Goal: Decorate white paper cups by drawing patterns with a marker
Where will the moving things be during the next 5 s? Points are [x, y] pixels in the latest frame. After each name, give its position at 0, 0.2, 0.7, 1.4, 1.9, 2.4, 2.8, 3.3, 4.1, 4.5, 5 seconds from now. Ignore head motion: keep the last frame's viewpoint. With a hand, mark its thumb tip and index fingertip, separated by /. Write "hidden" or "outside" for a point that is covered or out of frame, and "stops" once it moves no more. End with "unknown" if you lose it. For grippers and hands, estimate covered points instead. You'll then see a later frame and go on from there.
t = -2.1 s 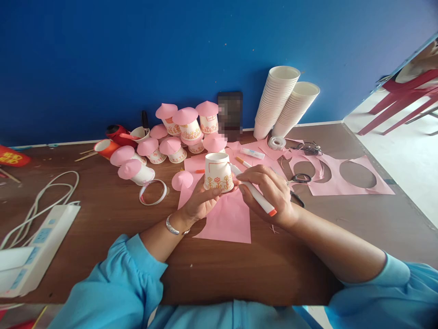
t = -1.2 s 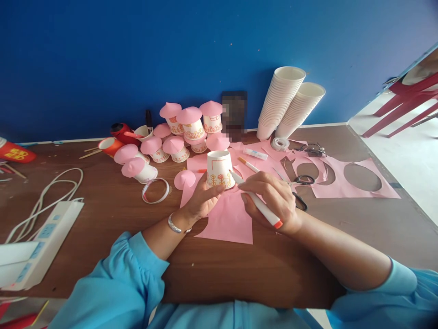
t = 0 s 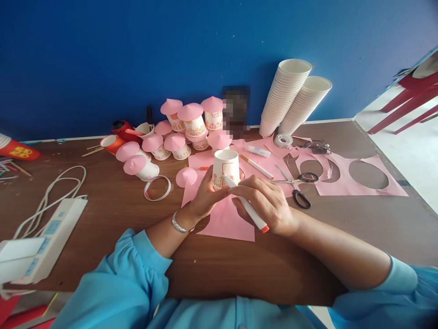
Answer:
white paper cup with drawn flowers: [226, 168] [225, 168] [225, 167] [221, 167] [220, 167] [220, 166] [221, 168] [221, 168] [221, 167] [223, 167] [231, 177]
white marker with red end: [248, 207] [249, 206] [250, 206] [254, 198] [255, 195] [258, 194] [258, 194] [257, 194] [256, 201] [259, 173] [253, 172]
left hand: [234, 188]/[229, 171] [235, 190]/[229, 173] [234, 187]/[231, 175] [230, 183]/[230, 169] [230, 182]/[232, 168] [224, 182]/[224, 164] [224, 183]/[223, 164] [224, 182]/[223, 162] [233, 182]/[233, 171] [225, 182]/[234, 172] [233, 194]/[238, 174]
right hand: [237, 197]/[229, 192] [238, 197]/[229, 192] [239, 197]/[231, 191] [244, 190]/[236, 185] [244, 187]/[239, 183] [247, 185]/[242, 183] [246, 184]/[242, 183] [246, 186]/[241, 185] [244, 196]/[240, 185] [237, 190]/[246, 162] [232, 193]/[241, 163]

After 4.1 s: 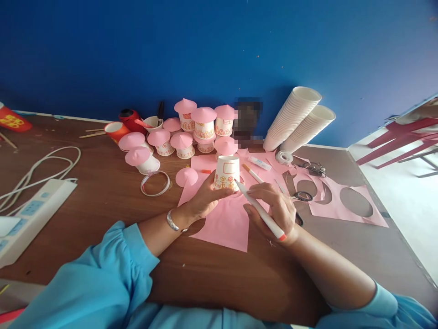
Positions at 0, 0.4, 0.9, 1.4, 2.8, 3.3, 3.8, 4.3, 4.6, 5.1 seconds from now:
white paper cup with drawn flowers: [227, 173] [229, 173] [235, 184] [226, 171] [223, 172] [220, 170] [227, 169] [231, 180] [231, 183] [229, 187]
white marker with red end: [261, 211] [265, 184] [258, 183] [264, 185] [260, 180] [269, 182] [292, 194] [289, 219] [279, 214] [279, 216]
left hand: [237, 189]/[237, 178] [230, 188]/[237, 179] [236, 201]/[241, 182] [210, 168]/[234, 177] [230, 190]/[222, 171] [227, 187]/[223, 170] [235, 188]/[231, 167] [246, 204]/[240, 181] [244, 207]/[238, 183] [239, 207]/[236, 190]
right hand: [248, 204]/[248, 193] [239, 197]/[254, 171] [233, 200]/[248, 172] [244, 192]/[255, 170] [250, 179]/[248, 169] [259, 174]/[254, 166] [281, 182]/[269, 178] [261, 204]/[263, 203] [253, 201]/[256, 199] [253, 202]/[255, 202]

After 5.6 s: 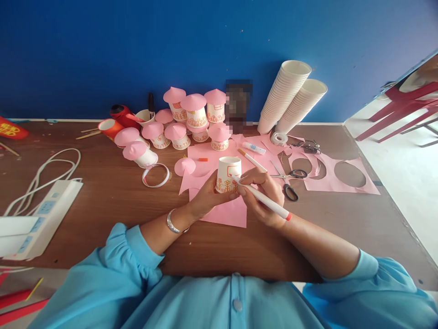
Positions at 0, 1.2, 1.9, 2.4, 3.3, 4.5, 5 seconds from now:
white paper cup with drawn flowers: [229, 175] [222, 166] stops
white marker with red end: [262, 198] [253, 184] [250, 188] [250, 189] [244, 126] [249, 131] [252, 192]
left hand: [238, 194]/[235, 177] [233, 180]/[230, 168] stops
right hand: [241, 187]/[242, 187] [234, 175]/[234, 174] [232, 176]/[231, 176] [232, 177]/[229, 174] [245, 126]/[235, 123] [246, 131]/[238, 125] [238, 182]/[234, 175]

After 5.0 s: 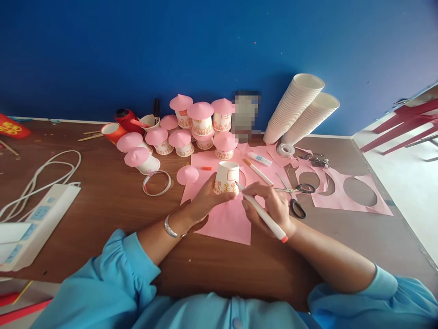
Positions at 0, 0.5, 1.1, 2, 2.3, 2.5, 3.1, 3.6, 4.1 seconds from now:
right hand: [246, 198]/[242, 192] [242, 193]/[242, 193] stops

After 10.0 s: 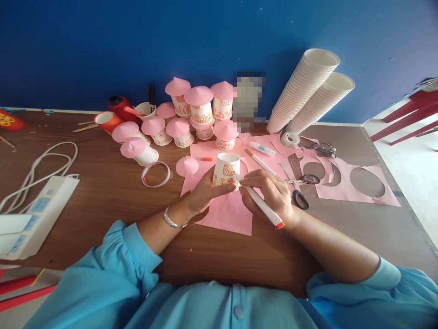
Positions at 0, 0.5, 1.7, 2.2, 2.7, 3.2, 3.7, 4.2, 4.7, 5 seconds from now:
white marker with red end: [261, 204] [263, 206] [261, 204] [262, 208] [262, 209] [269, 207] [264, 203] [263, 204] [261, 205] [260, 208]

